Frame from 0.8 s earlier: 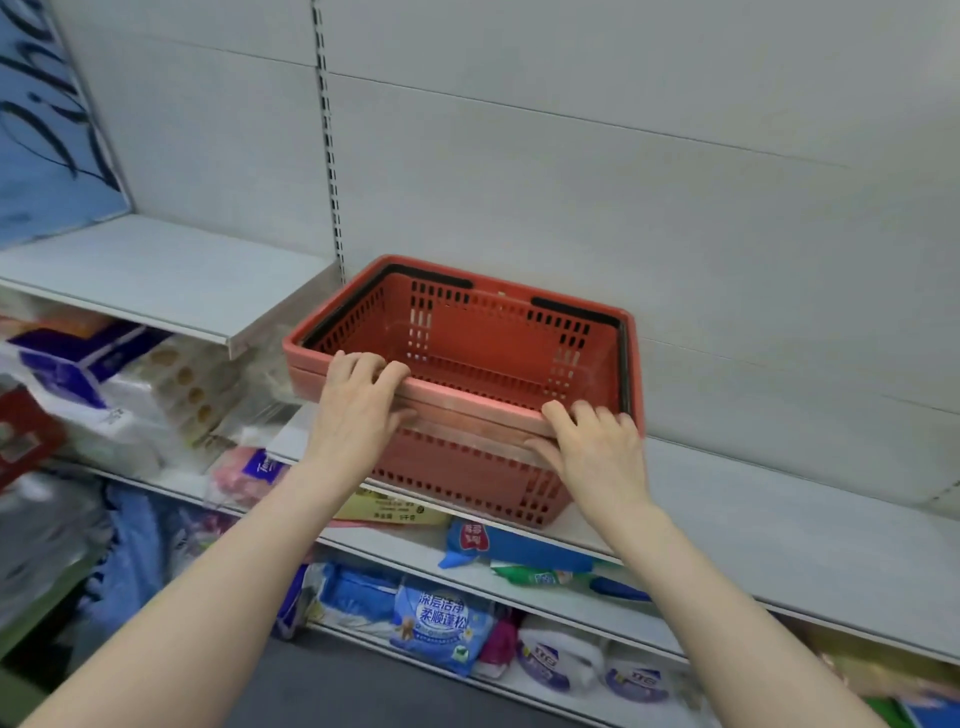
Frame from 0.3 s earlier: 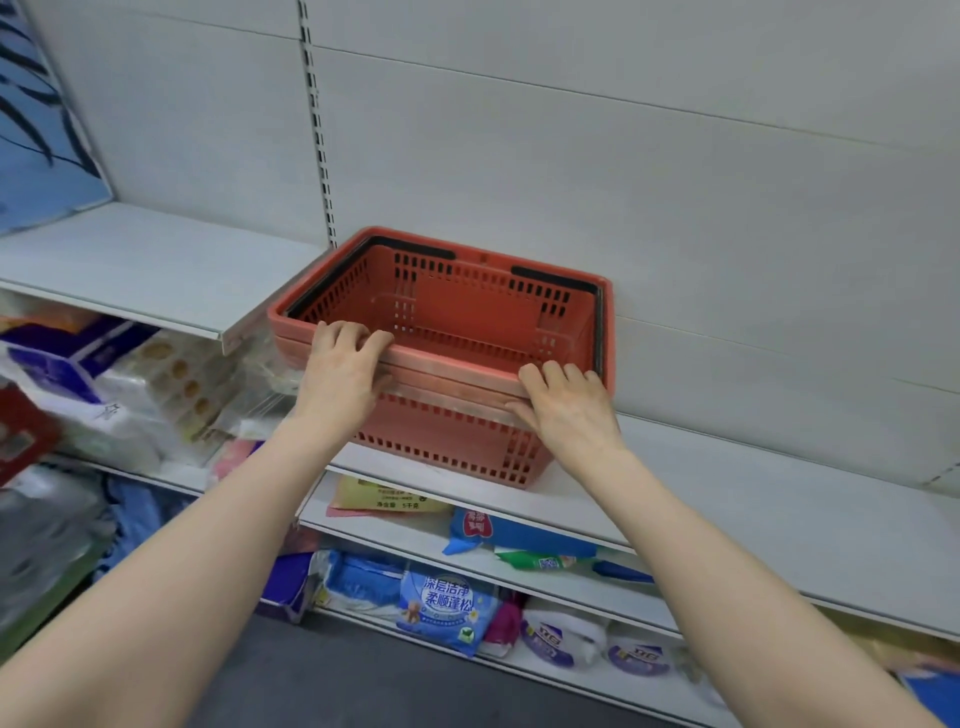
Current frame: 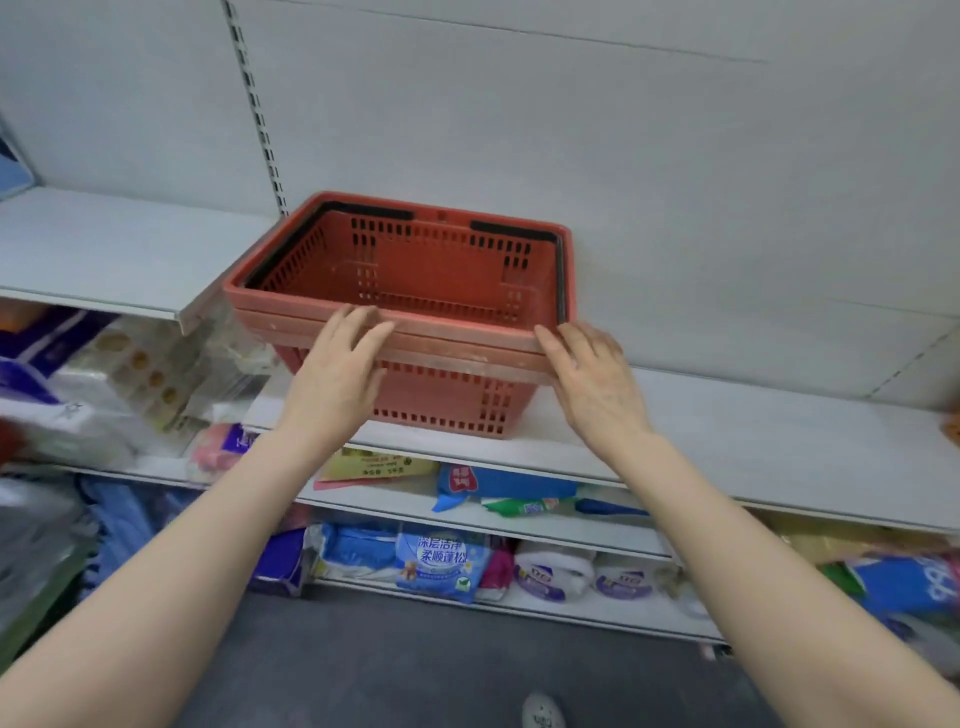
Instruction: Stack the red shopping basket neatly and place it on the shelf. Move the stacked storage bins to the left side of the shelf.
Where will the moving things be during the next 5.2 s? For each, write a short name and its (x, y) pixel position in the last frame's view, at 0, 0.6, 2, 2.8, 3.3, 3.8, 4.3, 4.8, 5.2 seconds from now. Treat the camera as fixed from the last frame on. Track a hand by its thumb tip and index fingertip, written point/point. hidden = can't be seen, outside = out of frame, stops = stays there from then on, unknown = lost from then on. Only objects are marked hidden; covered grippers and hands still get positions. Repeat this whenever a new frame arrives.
stack of red shopping baskets: (408, 315) (460, 330) stops
stack of green and orange storage bins: hidden outside outside outside outside outside (946, 404) (560, 150) (254, 45)
left hand: (373, 374)/(382, 326) (855, 575)/(864, 549) outside outside outside outside outside/(849, 541) (541, 305)/(411, 264) (81, 186)/(3, 135)
right hand: (568, 380)/(550, 332) outside outside outside outside outside outside (748, 147)/(713, 124) (430, 85)/(449, 75)

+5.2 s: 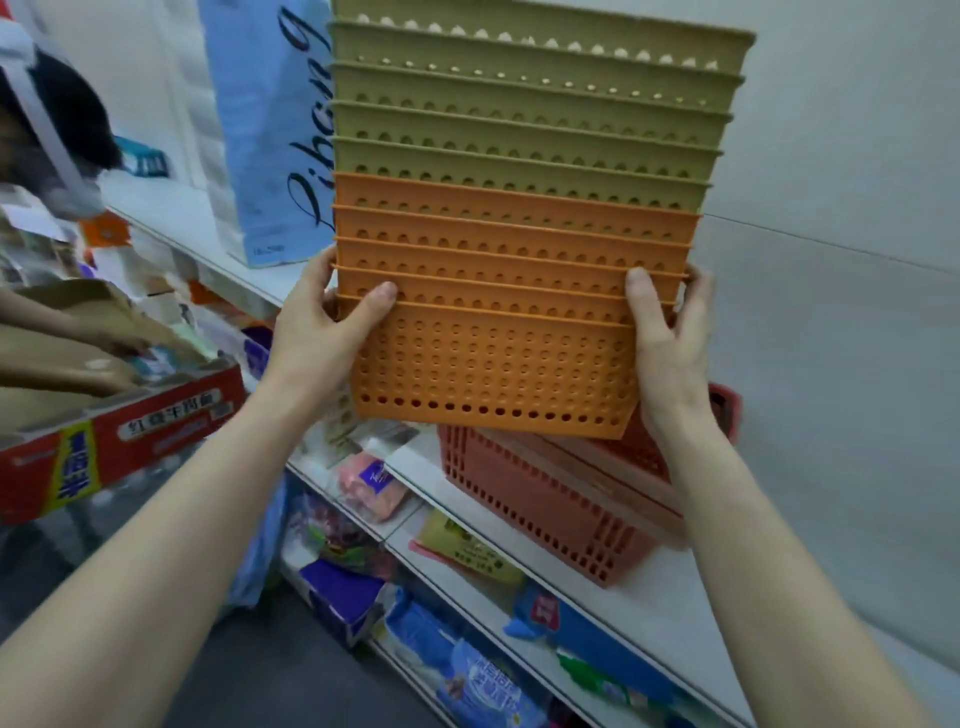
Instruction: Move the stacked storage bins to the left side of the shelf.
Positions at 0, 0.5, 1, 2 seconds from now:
stack of green and orange storage bins: (522, 218) (392, 178) (364, 201) (394, 210)
left hand: (394, 283)/(368, 246) (305, 220)/(297, 193) (301, 225)/(308, 208) (342, 254)/(351, 220)
right hand: (640, 267)/(658, 259) (463, 221)/(493, 213) (403, 235)/(430, 230) (414, 282)/(433, 235)

